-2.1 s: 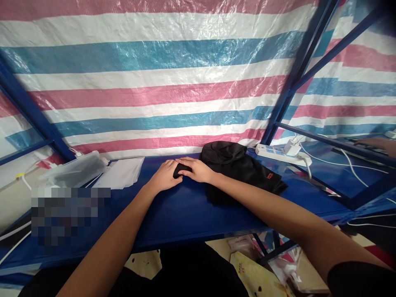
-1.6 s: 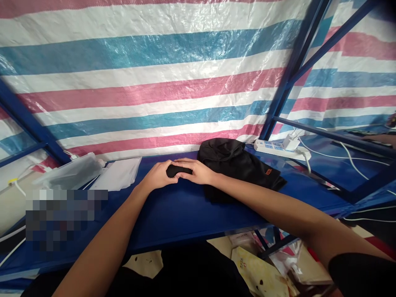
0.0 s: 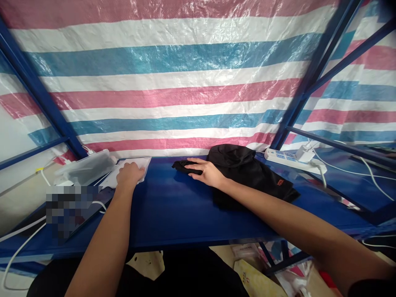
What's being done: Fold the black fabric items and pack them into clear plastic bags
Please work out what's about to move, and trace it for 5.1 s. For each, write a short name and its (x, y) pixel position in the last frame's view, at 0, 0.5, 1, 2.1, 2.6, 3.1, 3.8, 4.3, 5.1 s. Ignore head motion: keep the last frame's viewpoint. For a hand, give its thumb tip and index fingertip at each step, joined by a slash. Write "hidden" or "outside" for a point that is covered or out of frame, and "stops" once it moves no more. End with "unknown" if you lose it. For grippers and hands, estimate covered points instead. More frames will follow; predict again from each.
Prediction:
black fabric balaclava: (186, 167) (187, 167) (187, 167) (182, 164) (186, 161) (193, 163) (186, 180) (188, 169) (190, 166)
clear plastic zip bag: (127, 172) (128, 172) (129, 171) (173, 156) (172, 157) (187, 162) (174, 181) (180, 166) (182, 161)
left hand: (144, 168)/(138, 169) (140, 172)/(138, 171) (139, 169)/(139, 170) (172, 167)/(170, 157) (174, 172)/(182, 155) (190, 164)/(189, 151) (180, 163)/(182, 167) (185, 164)/(182, 151) (188, 165)/(198, 158)
right hand: (191, 175)/(185, 167) (190, 175)/(184, 166) (191, 175)/(184, 166) (188, 176)/(182, 166) (190, 173)/(181, 167) (193, 164)/(189, 155) (186, 191)/(177, 179) (185, 178)/(185, 163) (190, 169)/(192, 152)

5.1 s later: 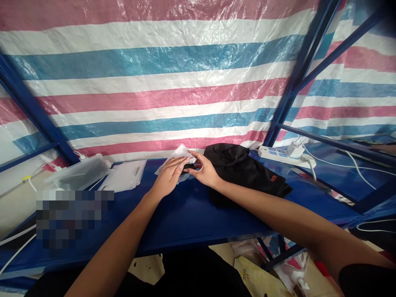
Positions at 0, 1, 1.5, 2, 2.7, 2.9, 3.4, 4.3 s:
black fabric balaclava: (185, 167) (184, 169) (179, 173) (187, 190) (186, 199) (185, 189) (165, 169) (176, 169)
clear plastic zip bag: (176, 162) (182, 169) (179, 173) (188, 192) (188, 202) (186, 191) (166, 169) (176, 168)
left hand: (183, 165)/(193, 159) (181, 162)/(191, 157) (173, 156)/(171, 146) (181, 171)/(180, 172) (184, 169)/(183, 175) (179, 164)/(178, 171) (151, 150)/(153, 157) (167, 159)/(168, 160)
right hand: (186, 170)/(187, 152) (188, 165)/(190, 155) (188, 164)/(186, 161) (187, 165)/(187, 166) (185, 171)/(182, 163) (185, 172)/(181, 163) (189, 169)/(186, 163) (190, 158)/(192, 166)

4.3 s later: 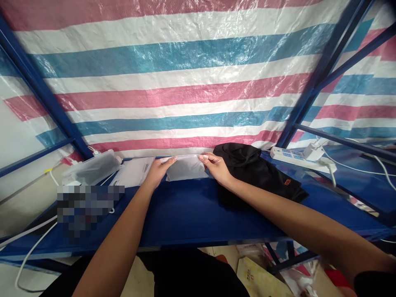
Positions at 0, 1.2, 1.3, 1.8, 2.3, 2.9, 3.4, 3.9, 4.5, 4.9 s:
black fabric balaclava: (186, 168) (100, 170) (103, 170) (105, 173) stops
clear plastic zip bag: (186, 167) (95, 166) (99, 167) (103, 171) stops
black fabric balaclava: (256, 172) (256, 172) (256, 172) (256, 172) (251, 178) (237, 177) (180, 191) (174, 183) (176, 188) (178, 191)
left hand: (177, 158)/(178, 158) (174, 166)/(171, 148) (172, 164)/(171, 147) (181, 162)/(182, 150) (187, 164)/(190, 156) (182, 155)/(184, 156) (169, 167)/(162, 154) (213, 184)/(212, 186) (208, 182)/(201, 171) (194, 176)/(191, 167)
right hand: (200, 158)/(202, 166) (157, 153)/(155, 150) (155, 168)/(145, 164) (198, 160)/(205, 153) (220, 160)/(218, 156) (208, 151)/(207, 148) (198, 177)/(194, 171) (199, 161)/(198, 158) (202, 169)/(199, 168) (200, 161)/(205, 165)

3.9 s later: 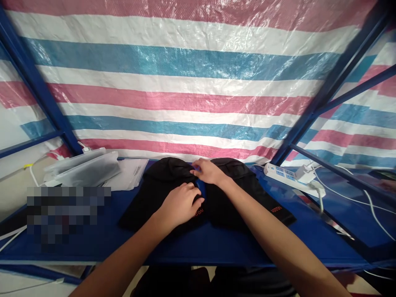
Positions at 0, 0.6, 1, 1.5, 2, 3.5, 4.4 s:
black fabric balaclava: (163, 194) (165, 200) (166, 204) (165, 203) (167, 210) (162, 203) (175, 187)
left hand: (203, 199)/(202, 200) (198, 195)/(193, 181) (185, 186)/(184, 175) (220, 225)/(216, 214) (165, 202)/(166, 199) (173, 181)/(175, 176) (182, 174)/(186, 168)
right hand: (192, 171)/(191, 167) (194, 179)/(191, 178) (193, 171)/(197, 175) (196, 175)/(196, 167) (174, 163)/(170, 151) (189, 157)/(180, 166) (173, 177)/(174, 160)

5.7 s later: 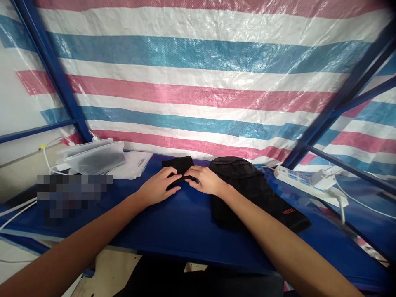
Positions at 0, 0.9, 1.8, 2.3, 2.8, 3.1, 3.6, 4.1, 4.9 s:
black fabric balaclava: (177, 170) (180, 172) (180, 171) (181, 173) (181, 175) (183, 175) (184, 177) (183, 176) (183, 170)
left hand: (179, 188)/(184, 178) (173, 172)/(168, 179) (177, 182)/(177, 175) (177, 171)/(176, 175) (176, 169)/(177, 170) (180, 180)/(179, 169) (185, 187)/(181, 176) (186, 187)/(181, 171) (171, 169)/(170, 157)
right hand: (186, 181)/(183, 178) (189, 173)/(185, 171) (187, 182)/(184, 174) (187, 171)/(189, 172) (189, 173)/(182, 174) (185, 182)/(183, 171) (186, 175)/(188, 176) (180, 195)/(176, 167) (185, 175)/(183, 164)

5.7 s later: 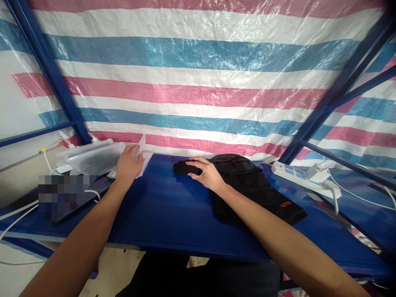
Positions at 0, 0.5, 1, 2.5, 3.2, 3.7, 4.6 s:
black fabric balaclava: (187, 168) (187, 168) (189, 162) (184, 171) (181, 170) (180, 167) (177, 173)
clear plastic zip bag: (137, 154) (152, 155) (156, 158) (171, 167) (165, 170) (170, 168) (175, 175)
left hand: (141, 153)/(141, 147) (147, 157)/(150, 147) (155, 161)/(159, 161) (171, 161)/(177, 155) (167, 161)/(167, 151) (173, 164)/(167, 143) (180, 168)/(177, 150)
right hand: (189, 173)/(185, 163) (189, 173)/(185, 163) (190, 167)/(190, 157) (181, 177)/(177, 169) (179, 177)/(181, 159) (182, 173)/(186, 161) (185, 169)/(195, 156)

